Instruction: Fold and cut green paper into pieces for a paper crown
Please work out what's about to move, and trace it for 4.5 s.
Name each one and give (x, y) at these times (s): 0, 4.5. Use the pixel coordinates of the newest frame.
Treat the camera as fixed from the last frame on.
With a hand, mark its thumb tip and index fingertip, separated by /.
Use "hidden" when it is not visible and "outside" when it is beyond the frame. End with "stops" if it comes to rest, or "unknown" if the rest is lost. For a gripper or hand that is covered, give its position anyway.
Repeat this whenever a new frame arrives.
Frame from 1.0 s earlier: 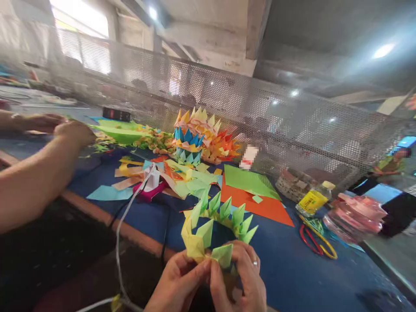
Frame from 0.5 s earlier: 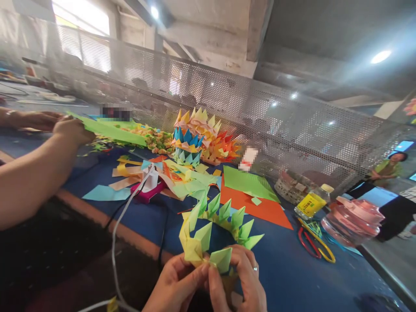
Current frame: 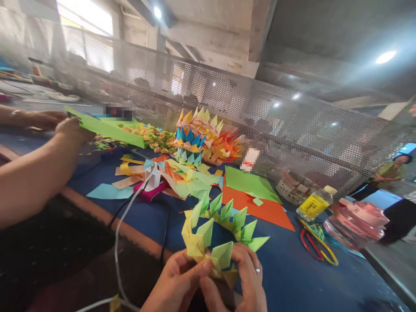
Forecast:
green and yellow paper crown: (220, 232) (235, 233)
left hand: (211, 260)/(212, 254) (272, 305)/(266, 290)
right hand: (209, 268)/(218, 256) (299, 288)/(293, 287)

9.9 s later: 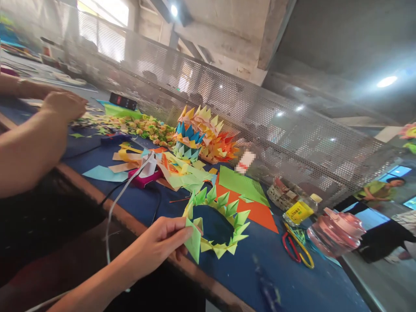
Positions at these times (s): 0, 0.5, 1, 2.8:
green and yellow paper crown: (216, 222) (216, 222) (221, 219) (226, 217)
folded green paper piece: (193, 240) (186, 236) (209, 204) (214, 240)
left hand: (198, 228)/(195, 247) (190, 227)/(195, 241) (209, 201)/(214, 208) (218, 235)/(214, 251)

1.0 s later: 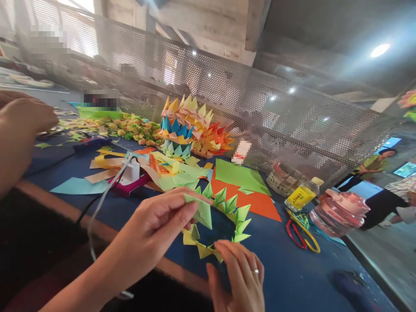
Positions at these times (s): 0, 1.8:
folded green paper piece: (200, 209) (213, 244)
left hand: (199, 207)/(208, 212) (217, 240)/(214, 258)
right hand: (217, 262)/(218, 244) (215, 253)/(213, 254)

